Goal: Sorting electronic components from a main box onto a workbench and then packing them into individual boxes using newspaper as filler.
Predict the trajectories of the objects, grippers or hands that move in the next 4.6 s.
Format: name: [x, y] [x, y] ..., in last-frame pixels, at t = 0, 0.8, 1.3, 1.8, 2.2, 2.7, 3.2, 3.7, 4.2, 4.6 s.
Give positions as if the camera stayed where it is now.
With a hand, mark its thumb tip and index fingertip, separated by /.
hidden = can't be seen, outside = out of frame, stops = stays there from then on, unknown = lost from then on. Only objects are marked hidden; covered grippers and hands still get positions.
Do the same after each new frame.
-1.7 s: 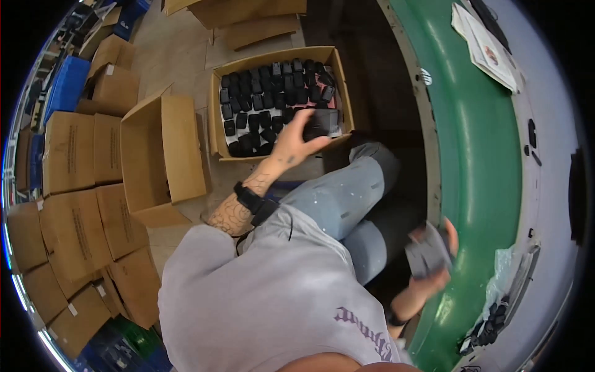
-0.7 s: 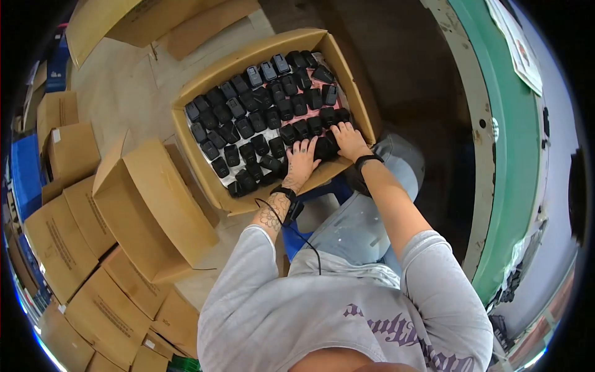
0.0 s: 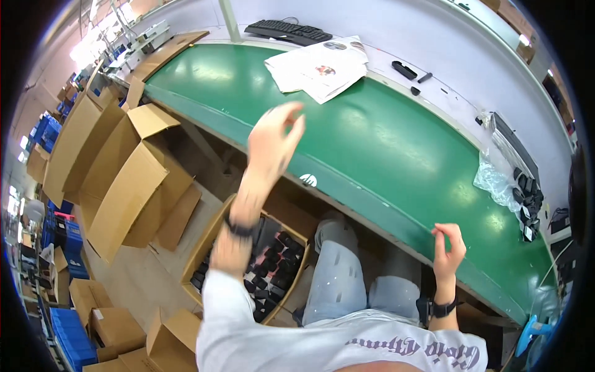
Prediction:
newspaper sheet with colour photos: [318, 69] [434, 25] [403, 73] [304, 216] [312, 217] [290, 261] [273, 287] [271, 305] [235, 317] [233, 265]
stack of newspapers: [325, 79] [426, 91] [513, 135] [430, 116] [413, 81] [416, 87] stops
left hand: [299, 120]/[298, 106] outside [232, 44]/[242, 37] [182, 249]/[194, 236] [253, 265]/[236, 252] [248, 295]/[232, 285] [262, 318]/[260, 312] [263, 335]/[261, 327] [221, 356]/[217, 344] [252, 319]/[256, 318]
right hand: [440, 231]/[438, 226] [450, 241]/[450, 236] [496, 187]/[526, 169] [428, 171]/[440, 131] [441, 105]/[433, 90] [374, 123]/[362, 90] [329, 237]/[332, 217] [305, 252]/[314, 252] [279, 244]/[278, 243] [283, 208]/[279, 208]

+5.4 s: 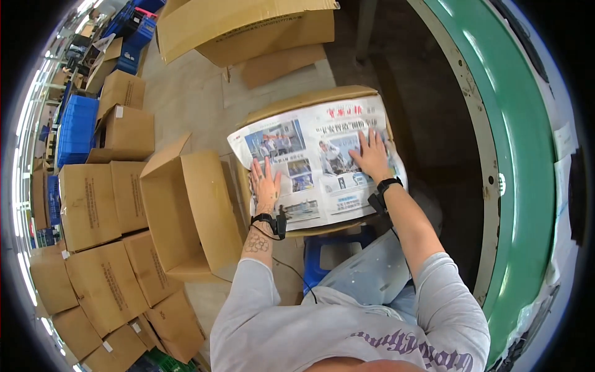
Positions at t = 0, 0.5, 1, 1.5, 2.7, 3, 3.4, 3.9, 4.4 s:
newspaper sheet with colour photos: [316, 163] [319, 166] [314, 169] [312, 163] [322, 165] [347, 166] stops
left hand: [279, 173]/[267, 157] [282, 198]/[266, 186] [276, 214]/[273, 207] [273, 179]/[270, 169] [295, 148]/[292, 135] [282, 135]/[276, 122] [403, 163]/[406, 149] [420, 213]/[424, 203] [394, 221]/[396, 214]
right hand: [351, 152]/[361, 131] [371, 160]/[381, 141] [378, 200]/[382, 190] [359, 166]/[366, 148] [327, 161]/[334, 134] [389, 252]/[394, 230] [403, 343]/[411, 334] [395, 352]/[403, 344] [392, 351]/[400, 343]

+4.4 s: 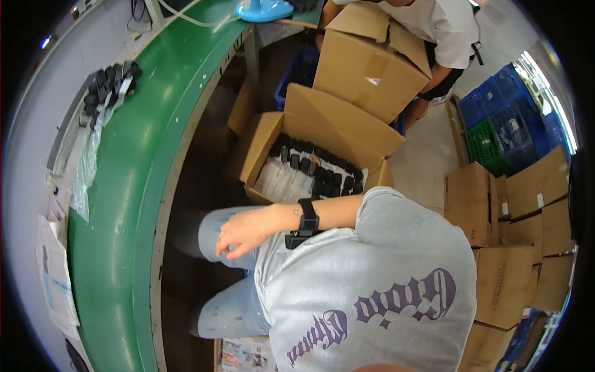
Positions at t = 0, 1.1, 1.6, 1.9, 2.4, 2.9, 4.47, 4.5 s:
black charger: hidden [95, 116] [95, 116] [95, 116] [95, 116] [97, 124] [136, 144] [135, 143]
left hand: [218, 308]/[215, 307] [169, 353]/[157, 348] [164, 264]/[144, 255] [176, 265]/[158, 256] [131, 199]/[126, 192] [100, 128]/[93, 125] [149, 157]/[126, 139] [149, 153]/[127, 133]
right hand: [232, 258]/[222, 256] [129, 88]/[128, 65] [99, 78]/[106, 60] [112, 87]/[112, 77] [115, 112]/[110, 95] [109, 114]/[108, 103] [164, 118]/[154, 114] [166, 117]/[156, 114]

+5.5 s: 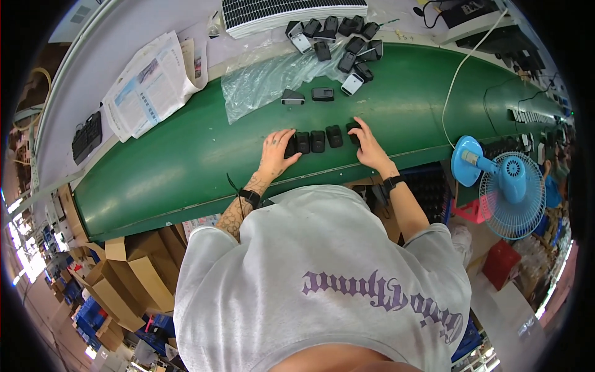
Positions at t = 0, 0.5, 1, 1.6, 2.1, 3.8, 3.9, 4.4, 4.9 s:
black charger: [354, 133] [347, 134] [340, 134] stops
black charger: [293, 98] [293, 98] [290, 97] [260, 156] [265, 157] hidden hidden hidden hidden
black charger: [323, 94] [323, 94] [317, 95] [350, 130] [355, 128] stops
black charger: [352, 84] [352, 84] [352, 84] [352, 84] [335, 86] hidden hidden hidden hidden
black charger: hidden hidden hidden hidden hidden [321, 64] [340, 72] [392, 118] [385, 104]
black charger: [347, 62] [347, 62] [347, 62] [347, 62] [347, 62] [347, 62] [347, 62] [344, 61] [366, 71]
left hand: [298, 154]/[292, 130] [304, 158]/[305, 132] [296, 94]/[280, 86] [262, 167]/[254, 146] [270, 167]/[262, 143] [320, 74]/[310, 58] [334, 89]/[331, 69] [347, 70]/[338, 53] [366, 84]/[352, 77]
right hand: [359, 145]/[354, 131] [343, 147]/[339, 123] [318, 103]/[321, 86] [357, 133]/[343, 127] [337, 98]/[344, 75] [377, 118]/[375, 116] [372, 98]/[375, 86] [389, 133]/[382, 123] [379, 110]/[382, 90]

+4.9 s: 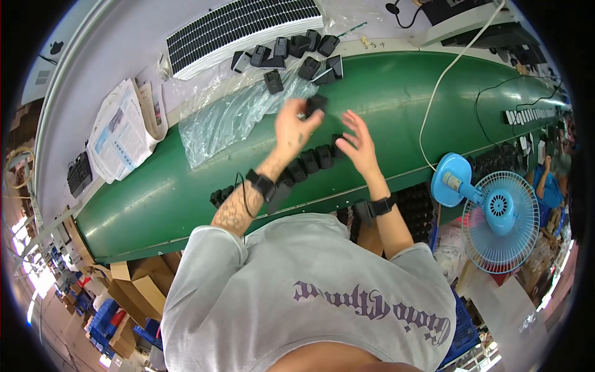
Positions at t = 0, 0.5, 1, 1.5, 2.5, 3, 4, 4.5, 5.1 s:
black charger: [315, 105] [353, 146] [342, 153] stops
black charger: [273, 82] [276, 78] [272, 83] [367, 146] [358, 146] stops
black charger: [334, 67] [334, 67] [344, 72] [398, 153] [372, 143] stops
black charger: [323, 77] [323, 77] [323, 77] [323, 77] [395, 123] hidden hidden [382, 137] [382, 137]
black charger: [309, 68] [309, 68] [309, 68] [309, 68] [313, 66] [376, 135] [395, 134] stops
black charger: [328, 45] [328, 45] [328, 45] [328, 45] [328, 45] [328, 45] [311, 41] [408, 113] [407, 130]
left hand: [321, 115]/[307, 107] [280, 92]/[276, 67] [282, 95]/[264, 74] [362, 153]/[374, 132] [316, 73]/[315, 58] [376, 125]/[371, 121] [285, 77]/[284, 53] [298, 82]/[295, 56] [277, 85]/[274, 54]
right hand: [336, 145]/[340, 121] [349, 149]/[361, 130] [341, 79]/[342, 63] [394, 151]/[396, 139] [381, 125]/[398, 114] [378, 142]/[391, 126] [302, 54]/[304, 33] [396, 119]/[409, 102] [406, 139]/[409, 117]

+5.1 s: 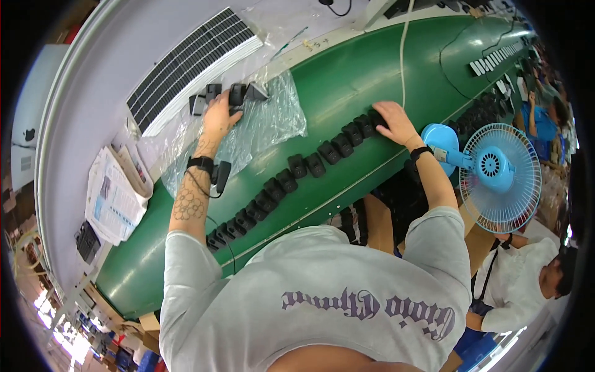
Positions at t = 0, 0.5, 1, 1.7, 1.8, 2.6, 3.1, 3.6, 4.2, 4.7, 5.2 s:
black charger: [237, 94] [242, 89] [171, 236] [193, 257] [197, 256] [191, 259] [191, 259] [191, 259] [191, 259] hidden hidden
black charger: hidden hidden [262, 86] [198, 253] [199, 255] [199, 255] [199, 255] [199, 255] [199, 255] hidden hidden
black charger: [256, 92] [256, 92] [256, 92] [256, 92] [256, 92] [178, 248] [175, 263] [172, 279] [172, 279] [169, 277] hidden
black charger: [197, 104] [197, 104] [197, 104] [197, 104] [197, 104] [197, 104] [219, 126] [201, 211] [179, 274] [181, 261] hidden
black charger: hidden [216, 89] [216, 89] [216, 89] [216, 89] [216, 89] [217, 103] [209, 130] [186, 239] [182, 260] [185, 262]
left hand: [239, 115]/[227, 87] [244, 100]/[235, 79] [182, 235]/[161, 233] [203, 259]/[183, 253] [208, 261]/[188, 251] [171, 246]/[167, 244] [167, 264]/[157, 265] [194, 205]/[191, 199] [182, 273]/[171, 274] [185, 269]/[166, 262] [194, 265]/[176, 256]
right hand: [378, 127]/[375, 104] [385, 109]/[393, 90] [258, 90]/[257, 81] [199, 257]/[195, 248] [191, 236]/[188, 226] [165, 162]/[159, 133] [218, 141]/[212, 117] [217, 140]/[206, 121] [181, 238]/[179, 228] [181, 257]/[190, 250] [204, 259]/[186, 254]

